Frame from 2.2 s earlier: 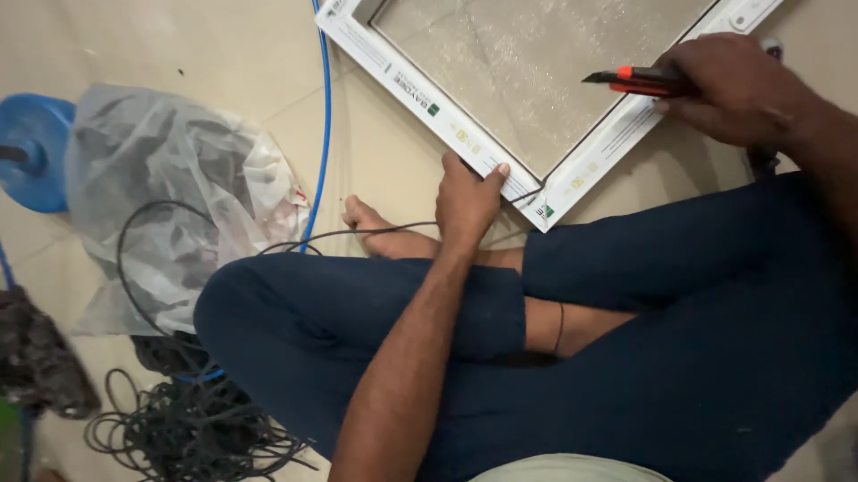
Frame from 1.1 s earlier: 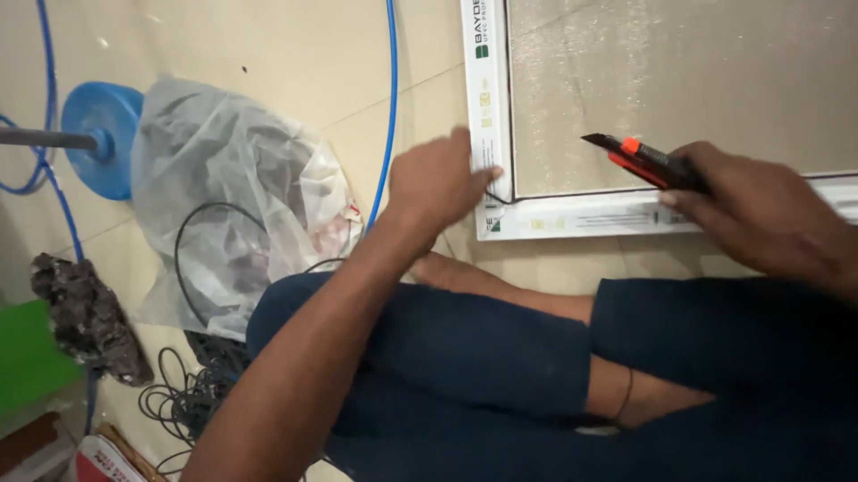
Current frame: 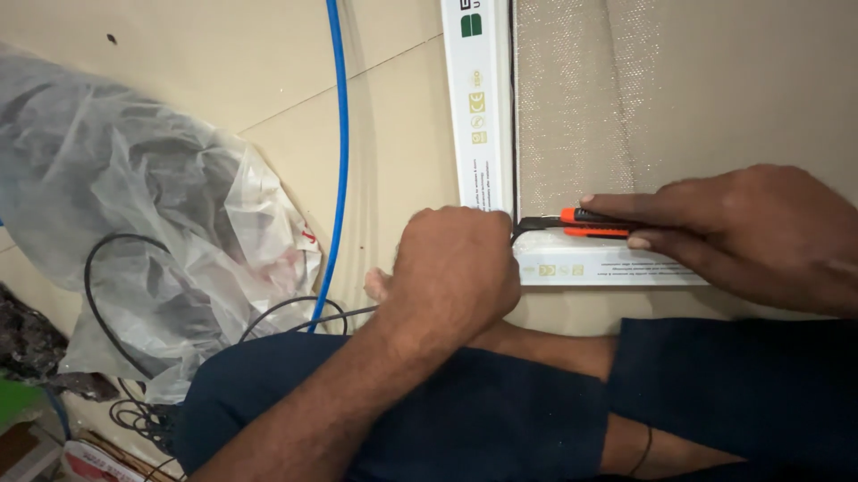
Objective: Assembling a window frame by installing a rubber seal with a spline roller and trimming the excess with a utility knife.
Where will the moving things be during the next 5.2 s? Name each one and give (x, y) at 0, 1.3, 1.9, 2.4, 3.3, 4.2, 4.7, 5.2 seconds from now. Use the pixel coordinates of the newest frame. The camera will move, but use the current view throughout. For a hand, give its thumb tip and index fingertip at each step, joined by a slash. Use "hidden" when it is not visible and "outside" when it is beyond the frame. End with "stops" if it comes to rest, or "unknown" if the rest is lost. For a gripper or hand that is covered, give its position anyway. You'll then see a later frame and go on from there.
white window frame with mesh: (664, 120) (664, 120) (664, 120) (664, 120) (664, 120) (664, 120) outside outside
orange and black utility knife: (603, 222) (589, 233) (584, 230) (569, 226) (581, 236) outside hidden hidden
black rubber seal cord: (346, 315) (335, 323) (331, 323) (293, 341) (296, 339) (410, 223) (300, 239) (305, 228)
left hand: (495, 263)/(486, 260) (499, 251)/(492, 240) (497, 255)/(493, 243) (493, 264)/(486, 249) (492, 267)/(480, 249) (431, 133)/(398, 69) (458, 137)/(422, 86) (453, 138)/(398, 113)
right hand: (631, 245)/(593, 202) (626, 260)/(575, 218) (625, 253)/(569, 221) (615, 241)/(560, 220) (616, 240)/(553, 222) outside unknown

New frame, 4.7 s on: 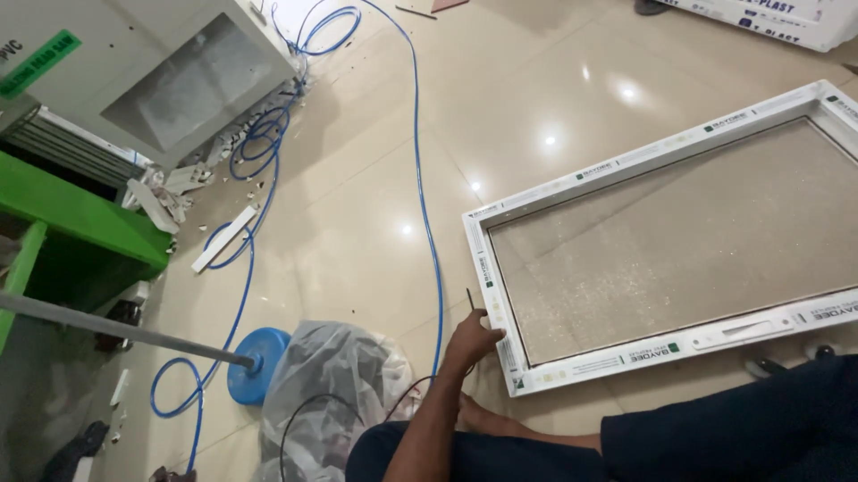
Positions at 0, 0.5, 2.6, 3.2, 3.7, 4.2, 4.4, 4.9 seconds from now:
white window frame with mesh: (677, 244) (677, 236) (537, 291) stops
black rubber seal cord: (418, 383) (422, 380) (441, 353) stops
yellow and green screwdriver: hidden hidden (853, 369) (700, 358) (683, 346) (679, 347) (682, 348) (642, 348)
left hand: (502, 332)/(486, 315) (502, 336)/(475, 330) (655, 346)/(652, 306) (645, 323)/(661, 336) (633, 320)/(651, 333) (638, 318)/(657, 328) (634, 318)/(655, 324) (626, 318)/(644, 329)

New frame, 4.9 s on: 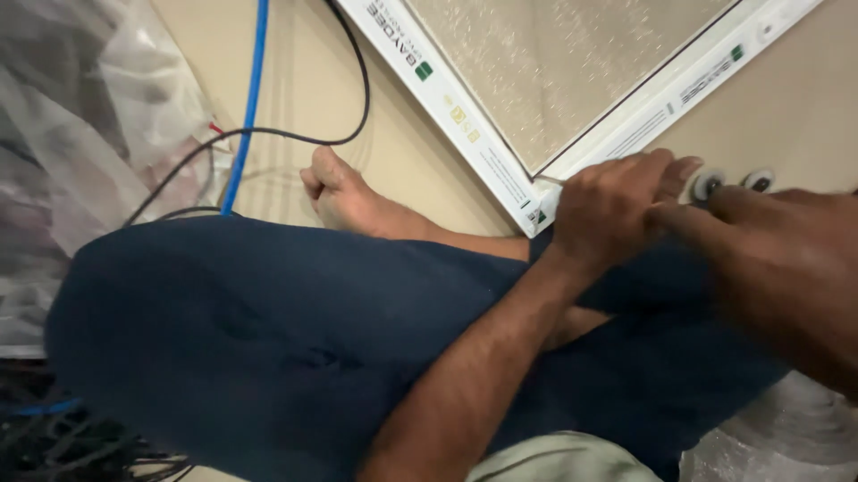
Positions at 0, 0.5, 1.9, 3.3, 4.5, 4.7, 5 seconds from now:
yellow and green screwdriver: (654, 212) (657, 220) (632, 219) (622, 214) (634, 222) stops
left hand: (699, 180)/(666, 184) (700, 193)/(665, 200) (675, 181)/(635, 199) (664, 169)/(635, 185) (677, 183)/(640, 202) (678, 183)/(637, 204) (675, 178)/(640, 197)
right hand: (714, 250)/(671, 207) (700, 255)/(669, 222) (685, 263)/(659, 223) (679, 270)/(659, 236) (693, 267)/(672, 234) (695, 267)/(663, 223) (680, 272)/(666, 225)

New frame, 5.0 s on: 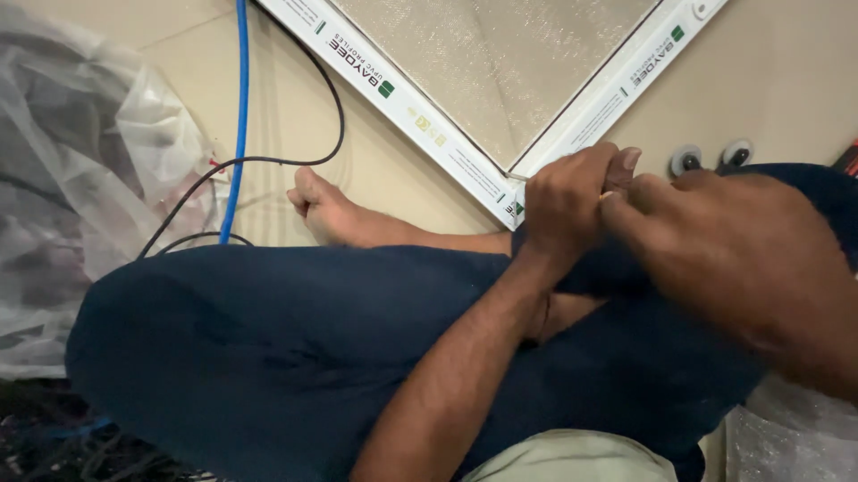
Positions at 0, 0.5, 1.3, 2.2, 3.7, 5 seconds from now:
yellow and green screwdriver: (605, 197) (605, 196) (610, 205) (604, 200) (606, 198) (593, 180)
left hand: (635, 154)/(610, 177) (630, 156)/(611, 164) (640, 163)/(621, 172) (632, 154)/(609, 174) (643, 157)/(615, 180) (627, 148)/(603, 160)
right hand: (653, 242)/(634, 200) (643, 224)/(627, 196) (632, 226)/(627, 220) (623, 223)/(622, 215) (651, 234)/(640, 218) (631, 206)/(603, 164)

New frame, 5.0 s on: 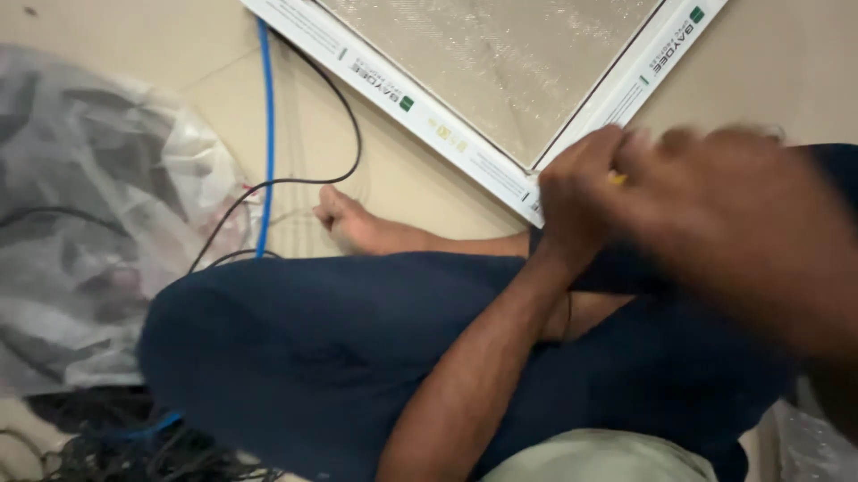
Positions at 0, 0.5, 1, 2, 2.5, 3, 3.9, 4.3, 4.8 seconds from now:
white window frame with mesh: (503, 56) (503, 56) outside outside outside outside outside outside outside
yellow and green screwdriver: (615, 178) hidden hidden outside stops
left hand: (642, 147)/(619, 161) (623, 185)/(622, 121) (409, 95)/(384, 39) (285, 13)/outside (321, 41)/(304, 42) (374, 52)/(332, 45) (371, 42)/(326, 36) (369, 56)/(344, 63) (411, 175)/(402, 178)

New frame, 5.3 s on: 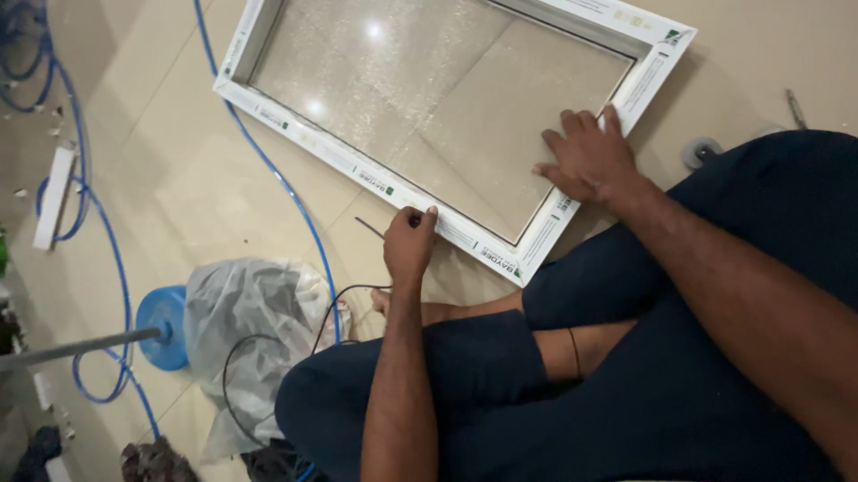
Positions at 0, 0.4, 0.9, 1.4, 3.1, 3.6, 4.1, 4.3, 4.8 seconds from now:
white window frame with mesh: (436, 107) (432, 88) (423, 52) (409, 43) (487, 125) (473, 95) (437, 74) (425, 51) (475, 120)
orange and black utility knife: outside outside outside outside hidden (753, 40) hidden hidden hidden
left hand: (433, 207)/(424, 222) (433, 196)/(424, 209) (449, 182)/(432, 197) (438, 174)/(422, 182) (400, 178)/(366, 179) (390, 169)/(379, 180) (404, 152)/(399, 157) (405, 151)/(403, 156) (411, 205)/(405, 206)
right hand: (536, 171)/(547, 132) (531, 183)/(537, 151) (731, 57)/(750, 3) (842, 223)/outside unknown

